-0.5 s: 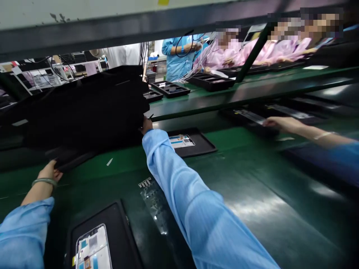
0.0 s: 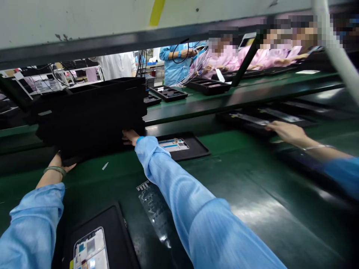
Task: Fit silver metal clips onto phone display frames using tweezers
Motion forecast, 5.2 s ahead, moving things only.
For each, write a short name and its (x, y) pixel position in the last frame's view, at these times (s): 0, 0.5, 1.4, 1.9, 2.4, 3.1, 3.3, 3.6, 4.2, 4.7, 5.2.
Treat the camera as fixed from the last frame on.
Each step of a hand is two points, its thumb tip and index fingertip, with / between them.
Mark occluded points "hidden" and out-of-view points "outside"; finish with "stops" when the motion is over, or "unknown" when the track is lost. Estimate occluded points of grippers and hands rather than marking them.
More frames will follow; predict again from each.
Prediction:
black tweezers: hidden (152, 162) (179, 164) (179, 162) (179, 161) (174, 161) (173, 168) (168, 176) (153, 168) (154, 170) (130, 207)
stack of black trays: (93, 120) (90, 117) (90, 114) (92, 111) (95, 110) (91, 117) stops
small silver metal clip: hidden hidden hidden hidden hidden hidden hidden hidden hidden (143, 185) (110, 234)
left hand: (66, 150)/(67, 152) (87, 145)/(82, 145) (93, 141)/(89, 141) (90, 141)/(85, 140) (102, 138)/(99, 134) (89, 208)/(89, 188) (78, 230)/(79, 204) (93, 241)/(94, 214) (157, 227)/(154, 204) (160, 234)/(155, 204) (111, 233)/(113, 235)

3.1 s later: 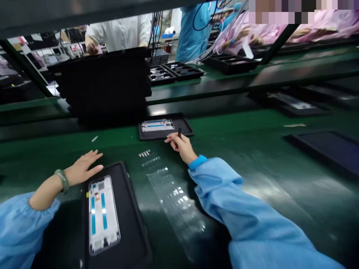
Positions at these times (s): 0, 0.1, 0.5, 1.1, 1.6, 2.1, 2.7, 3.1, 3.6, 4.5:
black tweezers: (179, 134) (178, 141) (172, 146) (159, 141) (159, 142) (136, 160) (130, 167) (133, 169) stops
small silver metal clip: hidden hidden hidden hidden (148, 153) (119, 177) (115, 185) (120, 184) stops
left hand: (102, 166)/(102, 153) (94, 179)/(94, 163) (106, 186)/(106, 171) (157, 183)/(156, 168) (159, 187)/(157, 168) (120, 177)/(122, 180) (112, 208)/(112, 196) (121, 208)/(121, 195) (120, 208)/(120, 196) (119, 205)/(125, 192)
right hand: (172, 134)/(169, 137) (175, 134)/(169, 139) (165, 142)/(165, 145) (151, 141)/(154, 141) (152, 140)/(154, 139) (123, 162)/(126, 159) (118, 170)/(123, 169) (122, 174)/(127, 173) (121, 176)/(126, 174) (120, 178)/(125, 177)

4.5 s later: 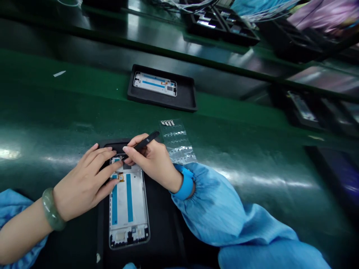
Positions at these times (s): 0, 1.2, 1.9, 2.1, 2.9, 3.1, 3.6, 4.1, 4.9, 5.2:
right hand: (124, 150)/(129, 148) (125, 150)/(124, 150) stops

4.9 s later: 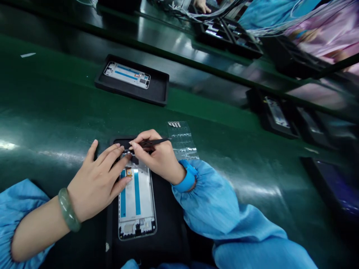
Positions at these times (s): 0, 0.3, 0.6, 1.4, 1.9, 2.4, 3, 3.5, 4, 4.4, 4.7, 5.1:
black tray with phone display frame: (145, 200) (145, 200) (145, 200) (145, 200) (145, 200) (145, 200) (143, 170) (204, 85) (199, 76) stops
black tray with phone display frame: (275, 113) (275, 113) (275, 113) (275, 113) (275, 113) (275, 113) (275, 113) (275, 113) (272, 105) (279, 92) (242, 107) (124, 194)
black tweezers: (149, 143) (149, 145) (148, 145) (143, 139) (146, 142) (171, 129) (210, 106) (227, 96) hidden hidden hidden hidden
left hand: (128, 177)/(131, 156) (128, 176)/(131, 156) (127, 175)/(131, 157) (126, 174)/(130, 157) (125, 174)/(129, 157) (125, 173)/(130, 156) (83, 152)/(84, 128) (82, 137)/(77, 119) (88, 141)/(86, 125) (89, 141)/(89, 126) (89, 141)/(89, 126) (74, 132)/(77, 116)
right hand: (136, 144)/(136, 145) (135, 145)/(134, 146) (134, 145)/(133, 145) (130, 142)/(132, 141) (135, 142)/(136, 142) (153, 131)/(150, 131) (175, 117)/(170, 110) (218, 102)/(221, 102) (249, 124)/(256, 120) (252, 103)/(257, 99) (223, 138)/(220, 131) outside

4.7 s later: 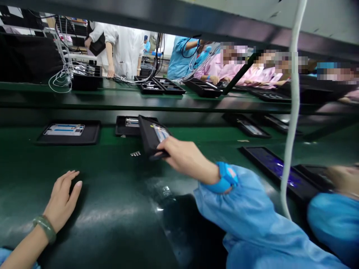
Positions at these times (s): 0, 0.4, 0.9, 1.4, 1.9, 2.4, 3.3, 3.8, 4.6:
black tray with phone display frame: (154, 137) (114, 218) (117, 222) stops
black tweezers: hidden hidden (152, 146) (142, 145) (143, 145) (125, 162) (120, 164) (120, 166) (129, 159)
small silver metal clip: hidden hidden hidden (133, 155) (128, 155) (111, 181) (106, 180) (106, 180) (108, 184)
left hand: (81, 183)/(79, 172) (69, 178)/(70, 166) (92, 185)/(92, 171) (141, 179)/(139, 167) (134, 171)/(133, 164) (111, 183)/(109, 190) (103, 205)/(105, 193) (104, 205)/(105, 194) (105, 202)/(111, 187)
right hand: (159, 153)/(158, 149) outside (146, 143)/(145, 148) (135, 147)/(138, 144) (134, 145)/(137, 146) (112, 171)/(117, 165) (109, 172)/(114, 169) (110, 174)/(113, 171) (116, 163)/(119, 162)

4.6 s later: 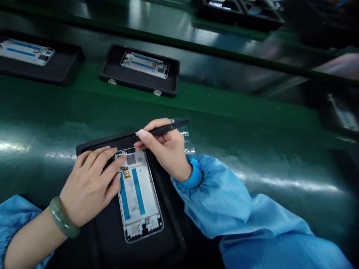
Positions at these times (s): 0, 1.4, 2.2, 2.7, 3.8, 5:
black tweezers: (163, 130) (145, 142) (144, 143) (143, 145) (141, 141) (140, 144)
right hand: (139, 132)/(144, 131) (132, 147)/(128, 144) (128, 147)/(126, 146) (127, 149)/(124, 147) (128, 143)/(126, 143) (128, 145)/(125, 146)

